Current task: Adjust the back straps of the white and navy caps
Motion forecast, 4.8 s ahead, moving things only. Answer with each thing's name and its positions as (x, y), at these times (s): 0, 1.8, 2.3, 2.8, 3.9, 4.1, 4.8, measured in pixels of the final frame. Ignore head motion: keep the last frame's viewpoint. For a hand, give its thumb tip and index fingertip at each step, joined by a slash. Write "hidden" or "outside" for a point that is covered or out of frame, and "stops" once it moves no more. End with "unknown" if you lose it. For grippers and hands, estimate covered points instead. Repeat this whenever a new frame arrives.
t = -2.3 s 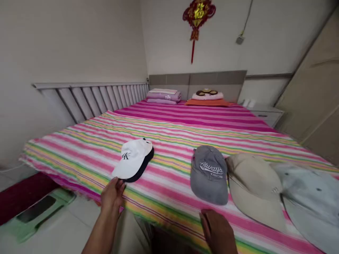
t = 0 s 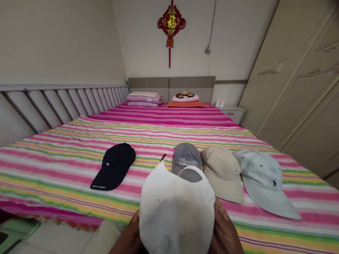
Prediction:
white CK baseball cap: (177, 213) (203, 242) (210, 249) (197, 239) (197, 252) stops
left hand: (145, 217)/(148, 210) (170, 188)/(180, 188) (177, 193)/(183, 192) (169, 191)/(175, 189) (182, 198)/(180, 197) (184, 198)/(185, 197) (185, 199)/(187, 198)

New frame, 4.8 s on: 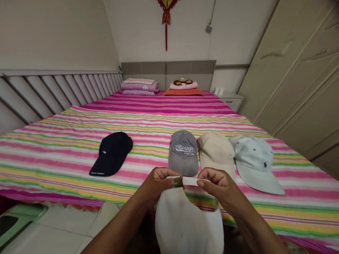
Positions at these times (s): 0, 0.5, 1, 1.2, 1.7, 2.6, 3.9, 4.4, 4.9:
white CK baseball cap: (189, 224) (190, 226) (191, 228) (192, 228) (192, 230) (190, 229) (192, 236) (190, 236) (186, 227)
left hand: (179, 180)/(181, 180) (182, 183)/(185, 179) (184, 184)/(180, 181) (183, 192)/(182, 181) (186, 194)/(185, 183) (183, 190)/(181, 181) (182, 188)/(185, 183) (177, 191)/(178, 191) (171, 182)/(173, 181)
right hand: (196, 180)/(199, 185) (194, 184)/(192, 191) (192, 184)/(195, 192) (193, 184)/(196, 193) (191, 185)/(195, 194) (192, 183)/(195, 191) (192, 190)/(195, 188) (196, 179)/(190, 187) (206, 195)/(198, 191)

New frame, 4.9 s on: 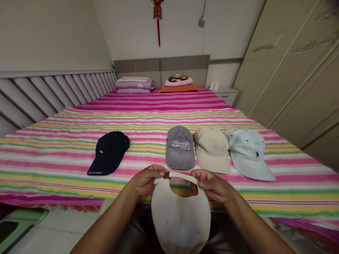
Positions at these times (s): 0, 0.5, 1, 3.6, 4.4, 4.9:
white CK baseball cap: (181, 215) (178, 213) (179, 211) (164, 190) (155, 189) (154, 188)
left hand: (166, 175)/(168, 174) (163, 173)/(165, 173) (159, 172)/(168, 172) unknown
right hand: (200, 185)/(193, 182) (201, 188)/(179, 178) (198, 184)/(176, 175) (186, 158)/(178, 158) (185, 167)/(164, 172) (178, 160)/(158, 167)

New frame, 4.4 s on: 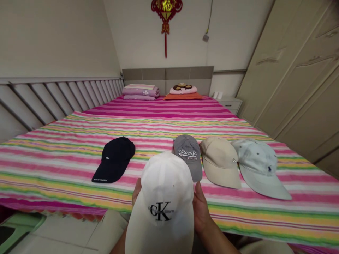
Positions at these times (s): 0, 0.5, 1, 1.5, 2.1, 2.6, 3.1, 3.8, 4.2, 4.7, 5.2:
white CK baseball cap: (164, 202) (163, 201) (149, 173) (156, 151) (157, 152) stops
left hand: (151, 179)/(157, 175) (140, 220)/(148, 201) (135, 185)/(136, 171) (146, 158)/(147, 152) (148, 159)/(148, 154) stops
right hand: (196, 180)/(174, 184) (187, 172)/(166, 177) (192, 180)/(181, 180) (190, 199)/(188, 202) stops

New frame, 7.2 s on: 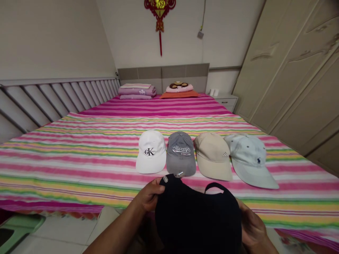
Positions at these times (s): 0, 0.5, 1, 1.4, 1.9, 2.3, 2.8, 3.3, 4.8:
navy baseball cap: (197, 220) (199, 225) (200, 230) (202, 239) (200, 237) (198, 234) (198, 237) (198, 239) (195, 238)
left hand: (166, 190)/(171, 186) (177, 185)/(180, 182) (185, 182)/(185, 185) (196, 192)/(194, 185) (196, 202)/(192, 189) (185, 186)/(183, 178) (188, 188)/(188, 178) (187, 190)/(187, 180) (189, 197)/(190, 183)
right hand: (243, 208)/(223, 201) (240, 215)/(221, 203) (231, 180)/(222, 183) (202, 191)/(206, 195) (196, 188)/(200, 194) (205, 177)/(209, 189) (206, 187)/(211, 196) (201, 189)/(208, 199) (196, 189)/(197, 195)

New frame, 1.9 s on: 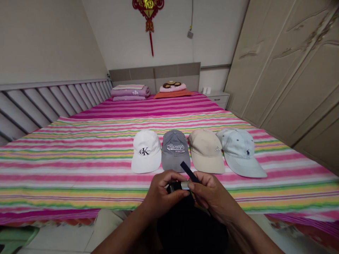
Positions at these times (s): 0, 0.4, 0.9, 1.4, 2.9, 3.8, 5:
left hand: (187, 195)/(184, 183) (176, 180)/(175, 173) (179, 181)/(179, 172) (178, 183)/(178, 174) (180, 190)/(180, 177) (180, 187)/(179, 176) (179, 186)/(174, 176)
right hand: (187, 181)/(192, 187) (195, 171)/(199, 181) (194, 179)/(200, 188) (191, 181)/(197, 190) (186, 182)/(188, 188) (187, 181)/(189, 182) (186, 184)/(189, 192)

